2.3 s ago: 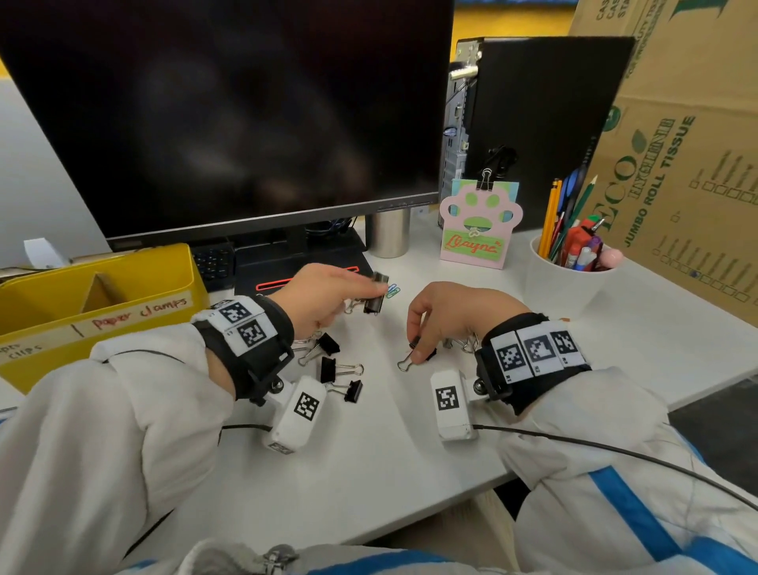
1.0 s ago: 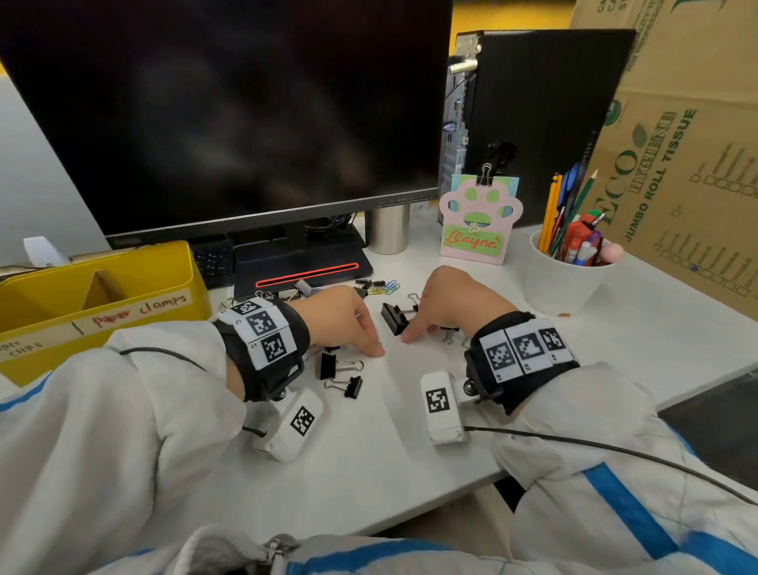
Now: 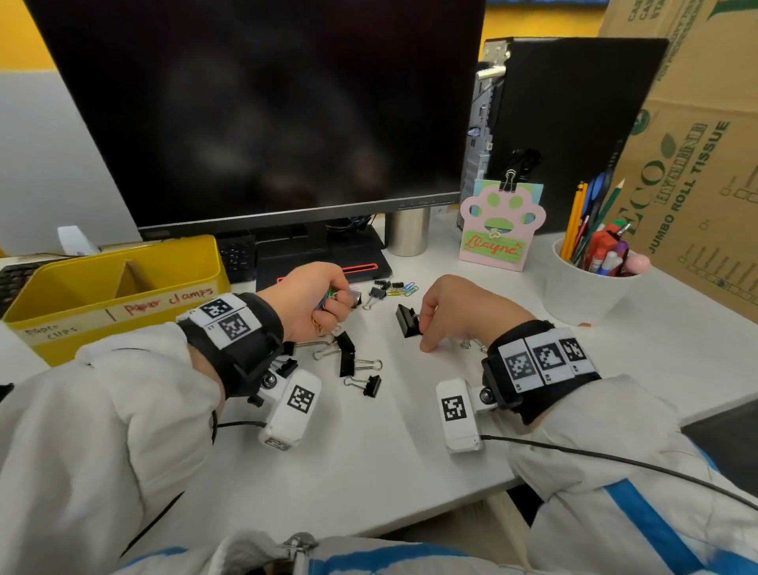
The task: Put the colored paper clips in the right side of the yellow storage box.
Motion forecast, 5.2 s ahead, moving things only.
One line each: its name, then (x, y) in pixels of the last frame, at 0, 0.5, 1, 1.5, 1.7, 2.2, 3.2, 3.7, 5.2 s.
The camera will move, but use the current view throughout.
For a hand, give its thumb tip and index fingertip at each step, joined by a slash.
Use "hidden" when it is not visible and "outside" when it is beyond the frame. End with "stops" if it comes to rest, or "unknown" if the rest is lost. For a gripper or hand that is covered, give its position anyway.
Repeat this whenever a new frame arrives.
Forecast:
large black binder clip: (407, 320) (407, 320) (407, 320) (407, 320) (407, 320) (407, 320) (468, 317) (432, 288) (389, 332)
bunch of colored paper clips: (322, 311) (255, 302) hidden hidden hidden hidden hidden hidden hidden
left hand: (346, 292)/(344, 292) (271, 245)/(264, 260) (17, 206)/(21, 223) (36, 257)/(43, 229) (49, 260)/(53, 221) (294, 249)/(301, 239) (500, 353)/(478, 321) (485, 306)/(444, 296) (421, 316)/(392, 316)
right hand: (426, 350)/(425, 334) (359, 271)/(342, 265) (140, 217)/(111, 222) (96, 247)/(82, 231) (87, 258)/(61, 230) (346, 254)/(340, 247) (494, 332)/(486, 309) (477, 296)/(473, 297) (488, 314)/(489, 306)

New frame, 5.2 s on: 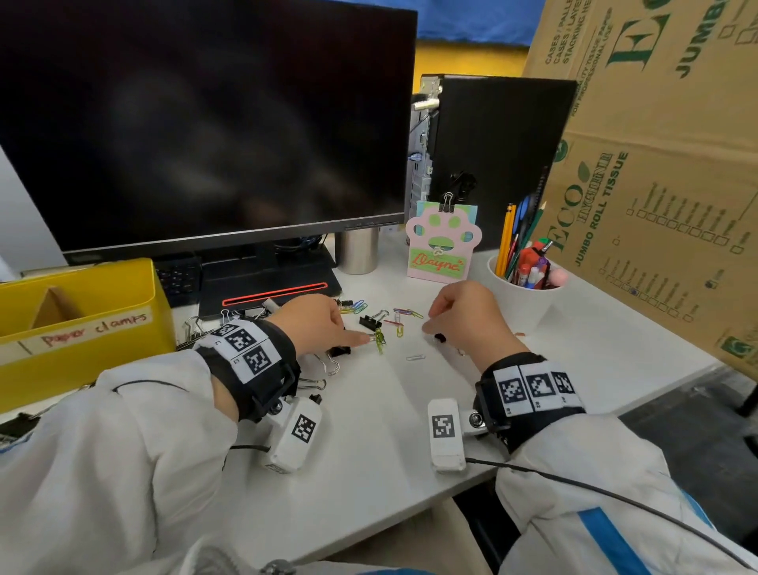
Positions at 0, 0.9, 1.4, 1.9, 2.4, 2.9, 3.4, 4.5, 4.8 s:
large black binder clip: (340, 350) (354, 304) (340, 308) (325, 318) (332, 332) (339, 330) (335, 330) (345, 330) (354, 334)
light green paper clip: (379, 340) (388, 325) (390, 326) (381, 329) (371, 310) (379, 304) (384, 301) (376, 302) (374, 307)
left hand: (366, 333)/(339, 335) (367, 327)/(351, 306) (357, 318)/(337, 314) (345, 328)/(324, 309) (347, 304)/(336, 321) (348, 296)/(335, 303) (343, 295)/(332, 304) (353, 301)/(357, 298) (364, 306)/(370, 307)
right hand: (430, 328)/(431, 320) (383, 340)/(384, 326) (396, 328)/(394, 304) (391, 328)/(385, 324) (384, 314)/(381, 306) (400, 299)/(382, 311) (393, 314)/(390, 305) (387, 313)/(388, 302) (383, 314)/(386, 303)

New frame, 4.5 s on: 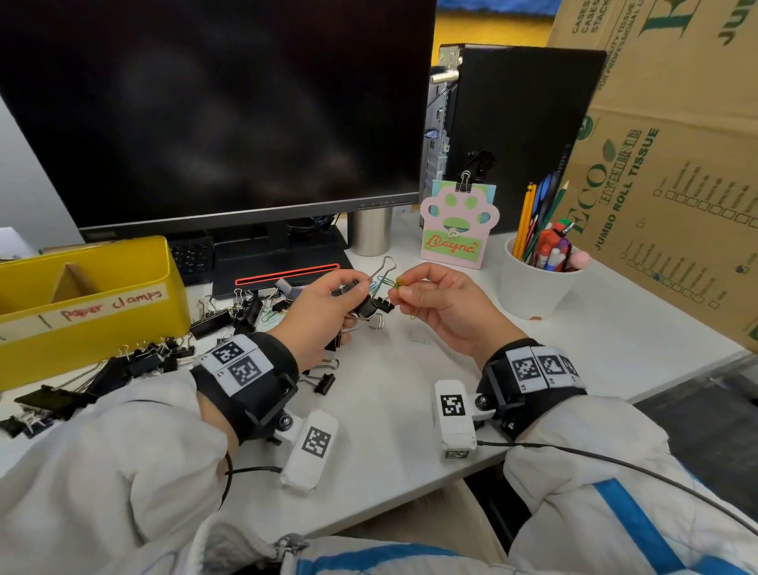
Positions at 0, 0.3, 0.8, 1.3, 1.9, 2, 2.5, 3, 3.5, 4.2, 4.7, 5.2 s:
bunch of colored paper clips: (411, 306) (411, 306) (411, 306) (411, 306) (396, 305) (393, 305) (380, 304) hidden hidden hidden hidden hidden
light green paper clip: (390, 282) (388, 287) (454, 304) hidden hidden hidden hidden hidden hidden hidden hidden hidden
left hand: (366, 281)/(371, 279) (378, 287)/(383, 287) (325, 312)/(316, 311) (363, 320)/(376, 316) (418, 345)/(412, 313) (423, 324)/(407, 315) (380, 279)/(406, 291) (402, 327)/(392, 304) (379, 319)/(344, 309) (354, 295)/(354, 286) (341, 320)/(351, 315) (312, 306)/(289, 300)
right hand: (401, 294)/(403, 283) (398, 295)/(401, 284) (438, 276)/(445, 280) (426, 296)/(407, 285) (414, 330)/(413, 322) (416, 324)/(415, 320) (392, 286)/(377, 280) (413, 332)/(414, 305) (438, 314)/(427, 310) (432, 349)/(425, 324) (428, 344)/(428, 324) (426, 345)/(430, 320)

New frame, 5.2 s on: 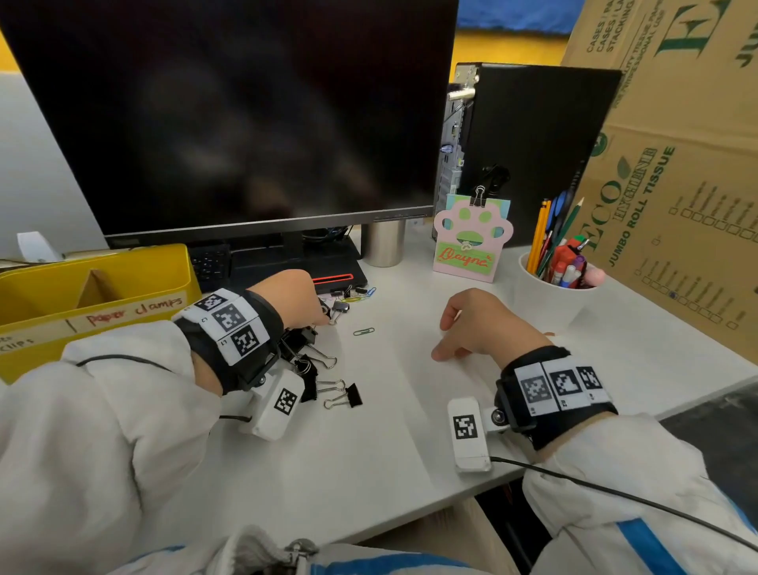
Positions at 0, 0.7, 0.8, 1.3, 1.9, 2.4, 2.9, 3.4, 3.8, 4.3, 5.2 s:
green paper clip: (364, 332) (371, 330) (370, 333) (355, 315) hidden hidden hidden hidden hidden hidden hidden
left hand: (327, 315)/(304, 309) (379, 342)/(356, 318) (373, 338)/(353, 318) (358, 309)/(361, 308) (405, 361)/(402, 351) (381, 281)/(382, 307) (312, 277)/(320, 275) (351, 289)/(348, 289) (320, 274)/(310, 291) (321, 250)/(333, 283) (309, 263)/(315, 276)
right hand: (439, 358)/(444, 333) (419, 362)/(411, 349) (420, 361)/(412, 350) (429, 356)/(425, 332) (415, 365)/(411, 344) (381, 308)/(399, 285) (372, 279)/(373, 272) (369, 289)/(365, 280) (365, 278)/(359, 273) (327, 266)/(327, 259) (366, 280)/(362, 270)

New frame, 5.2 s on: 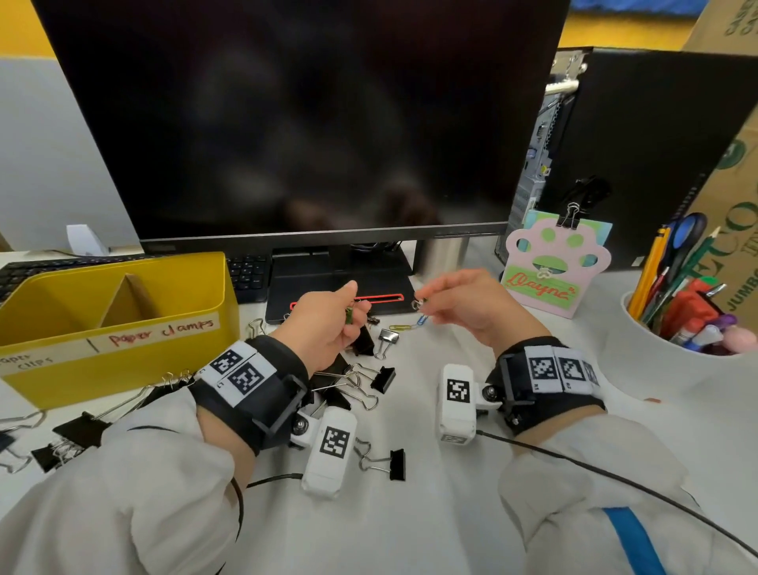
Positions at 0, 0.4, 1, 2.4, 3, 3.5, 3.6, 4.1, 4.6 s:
yellow paper clip: (400, 327) (400, 327) (383, 339) (375, 346) (347, 365) (347, 365) (347, 365) hidden hidden
small black binder clip: (384, 379) (384, 379) (384, 379) (384, 379) (384, 379) (384, 379) (384, 379) (422, 387) hidden
left hand: (357, 284)/(363, 300) (348, 305)/(369, 277) (349, 314)/(355, 323) (328, 341)/(294, 323) (308, 345)/(299, 334) (301, 351)/(294, 347) (298, 357)/(290, 346) (345, 402)/(329, 382) (331, 344)/(309, 359)
right hand: (421, 308)/(417, 296) (429, 306)/(418, 310) (398, 336)/(388, 334) (388, 337)/(383, 312) (361, 329)/(338, 312) (359, 338)/(322, 327) (356, 340)/(318, 339) (410, 395)/(402, 379) (342, 380)/(328, 370)

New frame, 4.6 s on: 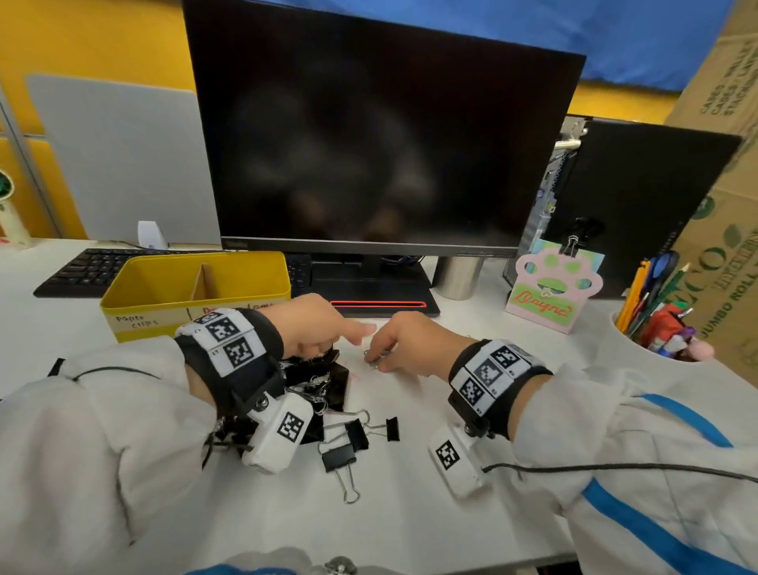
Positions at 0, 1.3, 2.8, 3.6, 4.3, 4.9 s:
yellow-green paper clip: hidden hidden (389, 368) (389, 368) (383, 368) (389, 338)
large black binder clip: hidden hidden (342, 395) (342, 395) (339, 393) (277, 347)
left hand: (376, 330)/(353, 344) (179, 254)/(179, 276) (245, 359)/(253, 350) (212, 383)/(225, 366) (334, 420)/(360, 392) (300, 363)/(289, 345)
right hand: (377, 364)/(365, 356) (236, 291)/(227, 300) (331, 323)/(323, 307) (397, 384)/(374, 360) (389, 371)/(379, 366) (390, 340)/(387, 327)

